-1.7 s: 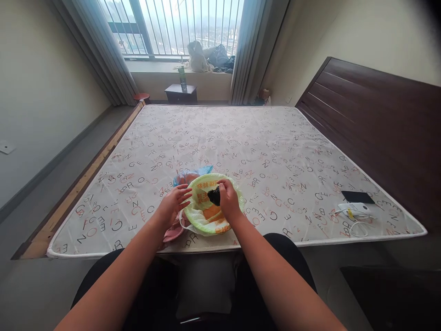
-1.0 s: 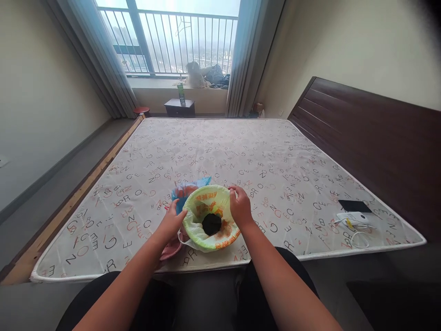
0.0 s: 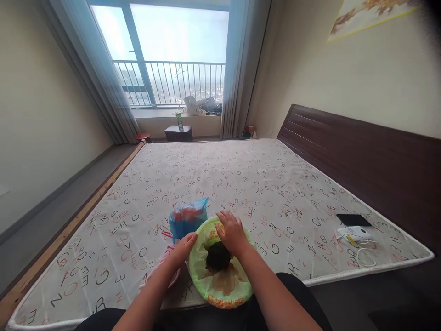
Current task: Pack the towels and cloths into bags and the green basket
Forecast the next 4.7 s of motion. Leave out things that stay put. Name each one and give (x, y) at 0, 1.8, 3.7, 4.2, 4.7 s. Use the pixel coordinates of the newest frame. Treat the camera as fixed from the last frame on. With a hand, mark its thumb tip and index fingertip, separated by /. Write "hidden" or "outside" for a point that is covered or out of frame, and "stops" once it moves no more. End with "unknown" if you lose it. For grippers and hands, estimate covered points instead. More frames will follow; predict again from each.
green plastic basket: (220, 263) (205, 270) stops
white plastic bag with orange print: (220, 263) (218, 252) (211, 252) (210, 257) (201, 252)
small black cloth: (218, 257) hidden outside stops
left hand: (198, 235)/(203, 238) (194, 259)/(185, 236) (184, 272)/(179, 268) (178, 261)/(179, 264) (170, 260)/(169, 257)
right hand: (217, 226)/(216, 214) (191, 263)/(191, 254) unknown

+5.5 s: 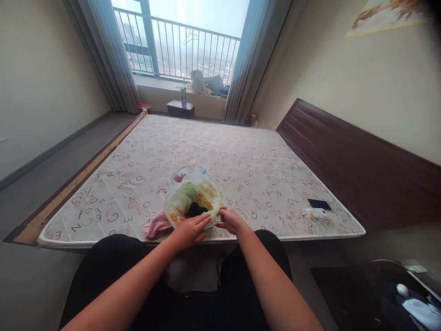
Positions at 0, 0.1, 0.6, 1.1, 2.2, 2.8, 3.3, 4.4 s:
white plastic bag with orange print: (194, 200) (197, 202) (196, 201) (202, 202) (207, 208) (212, 214) (208, 216) (205, 210)
small black cloth: (196, 210) (196, 210) (198, 209) (203, 211) (211, 206) (211, 207) (211, 208) (205, 208)
left hand: (205, 235)/(214, 219) (204, 237)/(214, 221) (210, 221)/(210, 222) (187, 205)/(182, 197) (199, 214)/(205, 208) (205, 221)/(204, 203) (202, 208)/(203, 210) (193, 203)/(198, 200)
right hand: (217, 212)/(217, 208) (224, 212)/(225, 205) (224, 193)/(224, 186) (232, 187)/(236, 181) (214, 200)/(212, 183) (200, 208)/(192, 211) (212, 191)/(208, 199) (209, 207)/(210, 214)

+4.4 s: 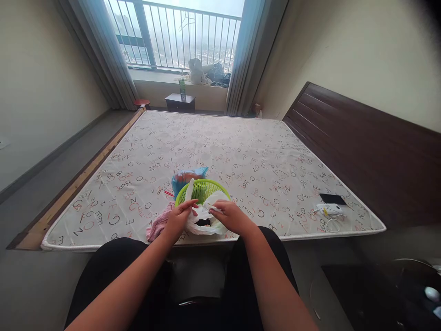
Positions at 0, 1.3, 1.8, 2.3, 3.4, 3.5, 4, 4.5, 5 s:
white plastic bag with orange print: (207, 214) (209, 216) (210, 217) (207, 227) (203, 217) (201, 217) (201, 215) (200, 219) (202, 222)
left hand: (194, 207)/(199, 202) (206, 227)/(208, 220) unknown
right hand: (211, 212)/(212, 219) (195, 217)/(188, 220) (191, 220)/(182, 218) (194, 220)/(188, 215) (208, 206)/(209, 207) (204, 211)/(206, 211) (200, 215)/(198, 218) (202, 206)/(196, 203) (201, 202)/(198, 210)

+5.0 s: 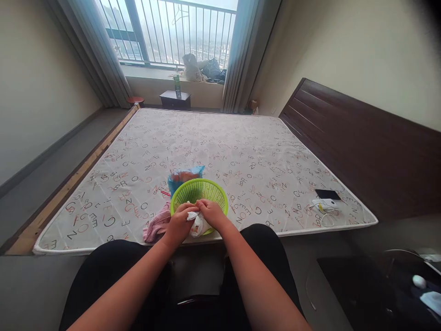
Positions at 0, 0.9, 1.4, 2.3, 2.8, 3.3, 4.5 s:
white plastic bag with orange print: (198, 222) (205, 213) (207, 208) (202, 208) (197, 216) (200, 206) (119, 167)
left hand: (194, 214)/(199, 212) (200, 217)/(202, 222) (195, 212)/(199, 216) (182, 202)/(185, 206) (186, 204)/(183, 196) (183, 208)/(180, 190) (119, 172)/(111, 166)
right hand: (197, 201)/(195, 210) (203, 196)/(206, 199) (234, 185)/(235, 189) (218, 187)/(218, 182) (205, 222)/(199, 203) (212, 199)/(207, 191) (214, 189)/(210, 188)

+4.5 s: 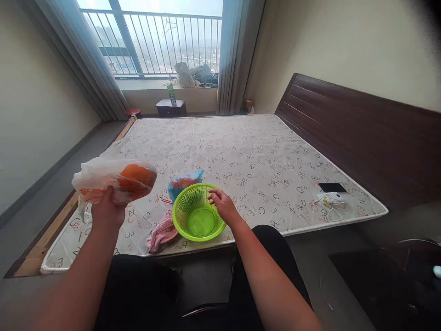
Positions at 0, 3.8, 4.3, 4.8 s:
green plastic basket: (200, 213) (201, 213) (219, 229) (216, 229)
white plastic bag with orange print: (116, 181) (134, 201) stops
pink towel: (162, 234) (203, 221) (207, 221) (202, 220)
left hand: (117, 185)/(109, 180) (183, 210)/(175, 205) (206, 241)/(202, 215) (199, 242)/(200, 218)
right hand: (212, 193)/(208, 193) (209, 206)/(206, 204) (205, 237)/(202, 221) (198, 224)/(198, 211)

